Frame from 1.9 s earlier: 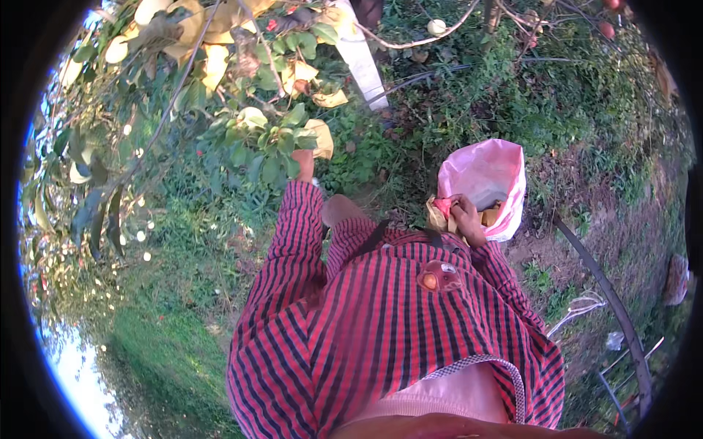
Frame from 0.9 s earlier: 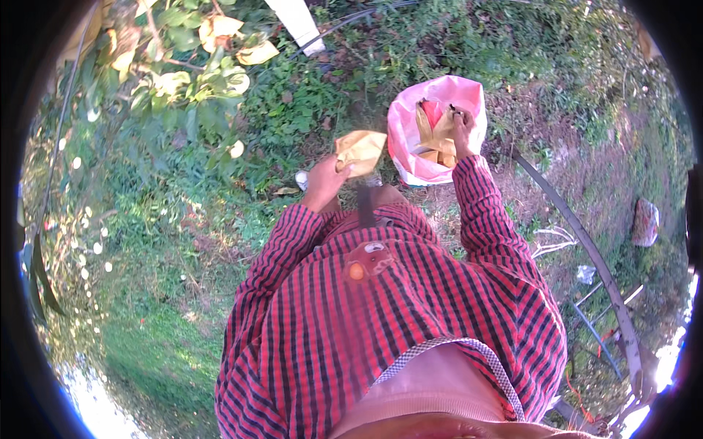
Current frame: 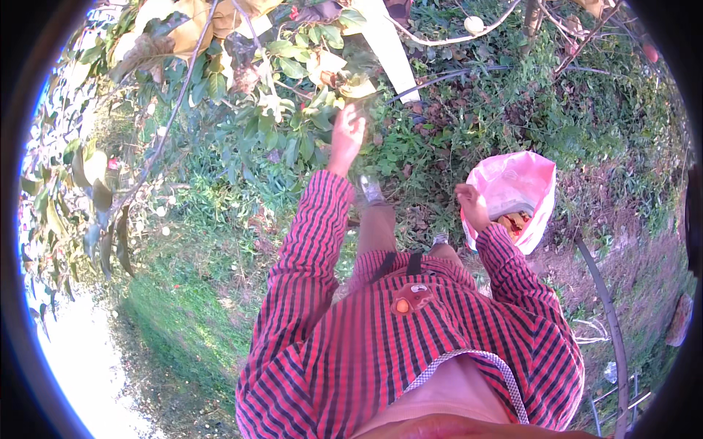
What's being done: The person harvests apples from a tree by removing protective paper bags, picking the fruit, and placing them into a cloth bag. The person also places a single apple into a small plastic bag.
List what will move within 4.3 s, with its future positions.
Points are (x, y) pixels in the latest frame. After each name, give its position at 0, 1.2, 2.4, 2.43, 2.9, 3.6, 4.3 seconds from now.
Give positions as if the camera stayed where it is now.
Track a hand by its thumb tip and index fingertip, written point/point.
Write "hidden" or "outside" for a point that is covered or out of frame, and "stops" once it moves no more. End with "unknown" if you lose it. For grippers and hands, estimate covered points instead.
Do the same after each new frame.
brown paper fruit bag: hidden (347, 152) (347, 152) (348, 151) (347, 153) (344, 161) (419, 230)
left hand: (361, 119)/(354, 106) (324, 161)/(319, 147) (336, 160)/(329, 144) (337, 159)/(330, 143) (347, 154)/(337, 142) (331, 163)/(322, 156) (355, 92)/(352, 85)
right hand: (461, 195)/(459, 187) (353, 147)/(344, 131) (352, 144)/(351, 136) (354, 143)/(352, 136) (358, 146)/(357, 139) (362, 173)/(362, 164) (414, 207)/(414, 208)

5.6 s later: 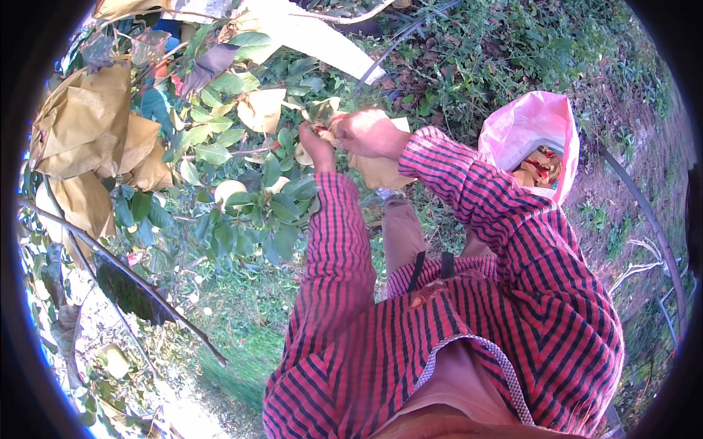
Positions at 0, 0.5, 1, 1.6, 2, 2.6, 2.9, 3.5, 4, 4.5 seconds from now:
brown paper fruit bag: (381, 165) (428, 172) (529, 174) (544, 150) (544, 150) (544, 150) (544, 150) (544, 150) (544, 150) hidden
brown paper fruit bag: (323, 119) (387, 149) hidden hidden hidden hidden hidden hidden hidden hidden
brown paper fruit bag: (261, 110) (261, 110) (266, 107) (278, 98) (300, 107) (303, 103) (311, 108) (351, 87) (468, 161) (300, 50)
left hand: (322, 124)/(317, 117) (380, 143)/(384, 136) (247, 106)/(245, 105) (256, 107)/(262, 104) (285, 107)/(287, 101) (283, 103)/(279, 97) (278, 104)/(280, 97) (276, 111)/(276, 108) (241, 55)/(236, 47) (258, 39)/(259, 33)
right hand: (342, 144)/(346, 139) (389, 148)/(386, 124) (542, 154)/(538, 152) (438, 91)/(434, 74) (296, 90)/(305, 83) (295, 96)/(312, 96) (307, 97)/(313, 101) (364, 84)/(365, 87) (458, 123)/(457, 136) (267, 27)/(250, 13)

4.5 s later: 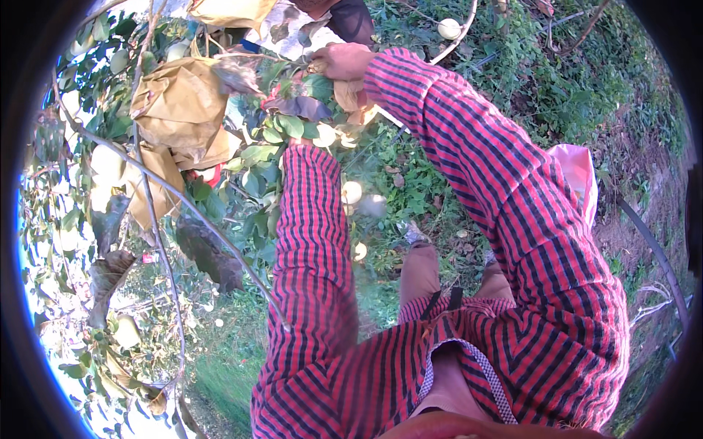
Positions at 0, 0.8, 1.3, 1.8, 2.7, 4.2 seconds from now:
brown paper fruit bag: (354, 99) (399, 121) (415, 160) (408, 101) (266, 41) (537, 209)
brown paper fruit bag: (313, 70) (339, 85) (374, 126) (370, 89) (258, 55) hidden
brown paper fruit bag: (231, 11) (231, 11) (231, 11) (231, 11) (211, 69) hidden
left hand: (315, 80)/(315, 75) (329, 104)/(331, 101) (357, 116)/(362, 100) (226, 69)/(201, 74) (239, 43)/(228, 45) (299, 207)/(291, 195)
right hand: (326, 72)/(311, 56) (362, 103)/(365, 90) (379, 117)/(378, 104) (331, 62)/(357, 57) (231, 24)/(231, 20) (543, 165)/(542, 163)

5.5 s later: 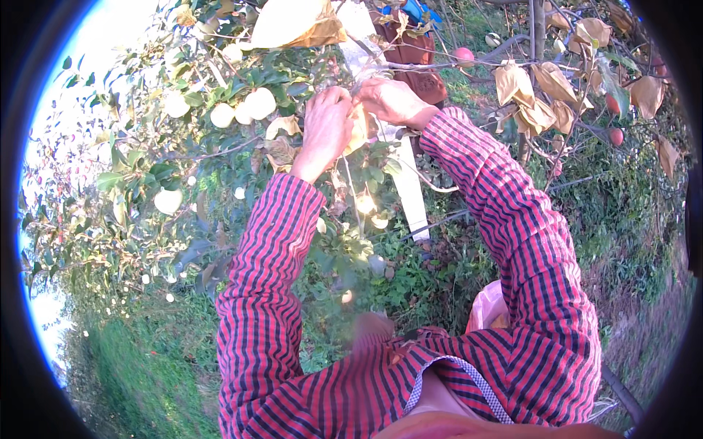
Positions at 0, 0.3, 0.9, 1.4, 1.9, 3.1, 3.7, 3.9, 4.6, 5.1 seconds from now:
brown paper fruit bag: (355, 126) (386, 170) (435, 167) (367, 45) (416, 73) (414, 99) (466, 329) (503, 321) (506, 322) hidden
brown paper fruit bag: (297, 22) (297, 22) (297, 22) outside (303, 23) (319, 25) (362, 256) (455, 287) hidden hidden
brown paper fruit bag: (282, 148) (282, 148) (282, 148) (282, 148) (282, 148) (282, 148) (282, 148) (282, 148) (282, 148) (266, 159)
left hand: (350, 123)/(349, 112) (373, 181)/(378, 169) (269, 58)/(256, 11) (284, 8)/outside (256, 27)/(255, 18) (319, 5)/outside (427, 274)/(427, 260) (465, 325)/(483, 286) (345, 296)/(345, 279) (267, 147)/(260, 133)
right hand: (366, 101)/(358, 97) (402, 144)/(402, 141) (401, 114)/(404, 85) (311, 11)/outside (362, 30)/(367, 17) (365, 30)/(353, 2) (418, 297)/(389, 228) (478, 290)/(474, 275) (520, 302)/(530, 300) (455, 243)/(453, 236)

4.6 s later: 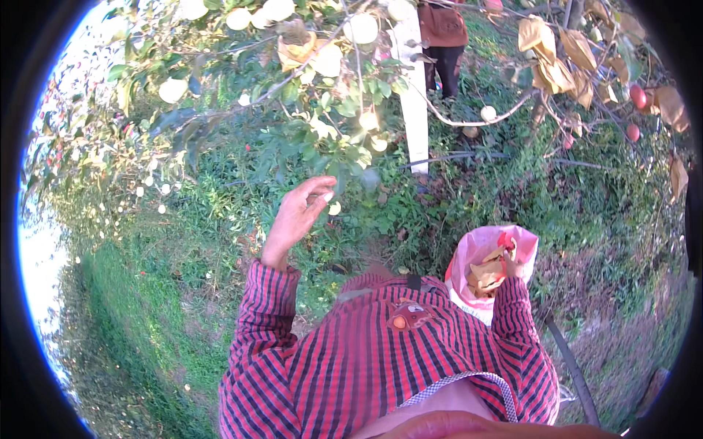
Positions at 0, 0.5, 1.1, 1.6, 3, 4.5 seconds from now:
brown paper fruit bag: (297, 50) (246, 62) (293, 52) (302, 55) (264, 79) (317, 84)
left hand: (330, 197)/(332, 180) (273, 49)/(268, 37) (301, 33)/(307, 28) (331, 31)/(330, 26) (270, 58)/(265, 53) (303, 55)/(310, 43)
right hand: (505, 255)/(515, 256) (448, 169)/(447, 163) (334, 26)/(329, 30) (337, 35)/(333, 33) (311, 43)/(308, 42) (314, 65)/(319, 43)

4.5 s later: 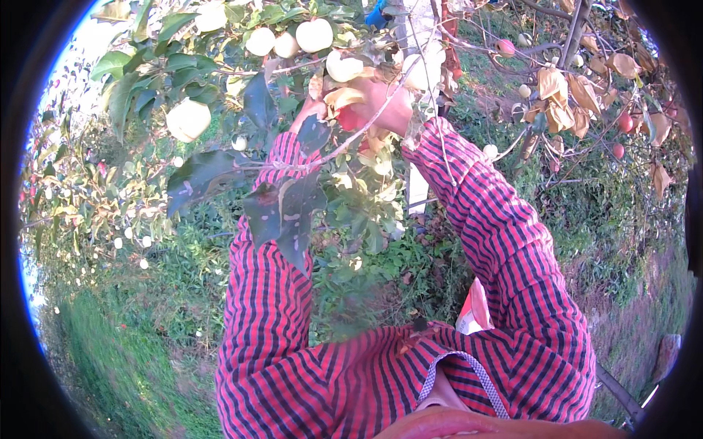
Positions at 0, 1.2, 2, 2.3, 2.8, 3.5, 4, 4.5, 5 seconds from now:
pink woven sack: (475, 307) (475, 307) (475, 307) (475, 307) (532, 293) (610, 267) (589, 265) (584, 256) (579, 256)
brown paper fruit bag: (373, 134) (408, 207) (482, 289) (500, 299) hidden hidden hidden hidden hidden
brown paper fruit bag: (343, 102) (380, 162) (506, 267) (517, 285) (518, 294) hidden hidden hidden hidden
left hand: (324, 94)/(330, 82) (341, 145)/(340, 139) (399, 280)/(402, 273) (428, 310)/(432, 304) (427, 322)/(429, 318) (463, 303)/(462, 298) (532, 296)/(528, 290) (534, 296)/(531, 290) (521, 309)/(517, 306)
right hand: (345, 108)/(349, 83) (390, 167)/(382, 157) (509, 271)/(520, 268) (511, 292)/(530, 290) (522, 307)/(526, 309) (622, 293)/(621, 291) (594, 280)/(593, 283) (583, 260)/(582, 258) (573, 266)/(573, 256)

